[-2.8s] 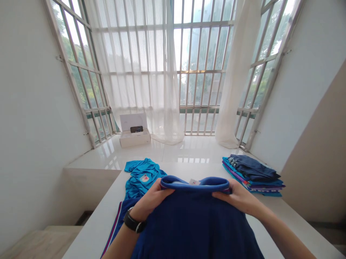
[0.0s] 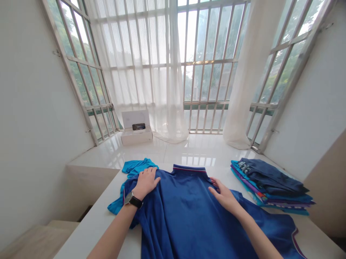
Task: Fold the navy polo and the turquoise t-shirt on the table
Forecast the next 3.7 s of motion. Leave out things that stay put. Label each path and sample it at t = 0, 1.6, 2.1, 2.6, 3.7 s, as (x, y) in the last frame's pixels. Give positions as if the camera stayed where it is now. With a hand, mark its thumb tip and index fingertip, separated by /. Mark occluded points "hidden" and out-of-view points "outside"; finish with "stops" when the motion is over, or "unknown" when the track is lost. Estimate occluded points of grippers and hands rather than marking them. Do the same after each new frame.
navy polo shirt: (192, 217) (192, 230) (188, 232) (193, 229) (191, 210)
left hand: (157, 177)/(155, 169) (113, 178)/(109, 176) (154, 193)/(154, 184) (187, 197)/(183, 186) (189, 190)/(182, 179)

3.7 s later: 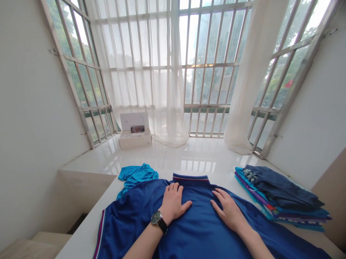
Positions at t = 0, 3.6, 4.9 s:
navy polo shirt: (195, 224) outside (202, 252)
left hand: (191, 201)/(184, 188) outside (239, 225)/(233, 210)
right hand: (212, 200)/(211, 191) outside outside

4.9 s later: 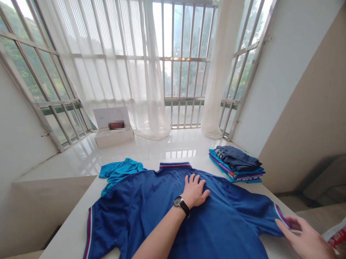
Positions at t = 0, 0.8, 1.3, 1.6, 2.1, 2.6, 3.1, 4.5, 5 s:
navy polo shirt: (184, 214) (170, 215) (172, 217) (172, 216) (173, 215) (173, 216) (175, 218) (172, 214) (178, 200)
left hand: (211, 191)/(207, 182) (201, 193)/(205, 179) (193, 194)/(200, 192) (196, 192)/(199, 190) (192, 181)/(197, 178) (195, 180)/(200, 184) (192, 188)/(198, 182) (172, 184)/(171, 176) (181, 173)/(178, 165)
right hand: (274, 213)/(280, 214) (210, 221)/(210, 207) (209, 222)/(203, 209) (210, 221)/(193, 210) (212, 225)/(203, 223) (202, 240)/(186, 223) (216, 189)/(210, 184) (182, 188)/(188, 176) (190, 174)/(194, 165)

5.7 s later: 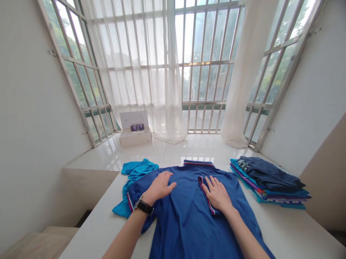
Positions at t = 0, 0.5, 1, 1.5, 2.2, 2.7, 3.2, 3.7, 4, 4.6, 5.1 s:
navy polo shirt: (195, 214) (195, 216) (197, 220) (198, 222) (210, 223) (205, 216) stops
left hand: (174, 183)/(172, 175) (141, 183)/(136, 186) (139, 186)/(133, 189) (141, 202)/(139, 199) (189, 169)/(188, 169) (178, 176)/(178, 175) (180, 171)/(179, 173) (180, 177)/(178, 176) (188, 179)/(186, 175) (199, 182)/(197, 183) (191, 176)/(189, 173)
right hand: (203, 186)/(206, 178) (203, 185)/(206, 178) (203, 185)/(206, 178) (203, 185)/(207, 178) (204, 185)/(207, 178) (201, 184)/(199, 186) (196, 192)/(202, 197) (198, 187)/(202, 189) (195, 190)/(200, 186) (196, 192)/(200, 185) (199, 185)/(204, 191)

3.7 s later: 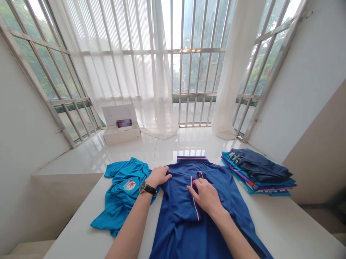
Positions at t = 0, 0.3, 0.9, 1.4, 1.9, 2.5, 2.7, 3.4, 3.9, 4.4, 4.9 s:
left hand: (171, 175)/(169, 174) (180, 176)/(177, 172) (191, 179)/(189, 180) (183, 174)/(180, 170) (166, 166)/(166, 166) (193, 185)/(190, 175) (191, 185)/(188, 174) (198, 168)/(199, 168) (199, 185)/(194, 173) (207, 188)/(199, 189) (199, 189)/(195, 186)
right hand: (190, 185)/(194, 187) (187, 189)/(192, 183) (188, 190)/(192, 182) (190, 183)/(196, 189) (196, 182)/(200, 188) (204, 180)/(204, 183) (216, 181)/(214, 184) (215, 183)/(215, 179) (207, 182)/(208, 172) (214, 172)/(211, 170) (216, 170)/(214, 168)

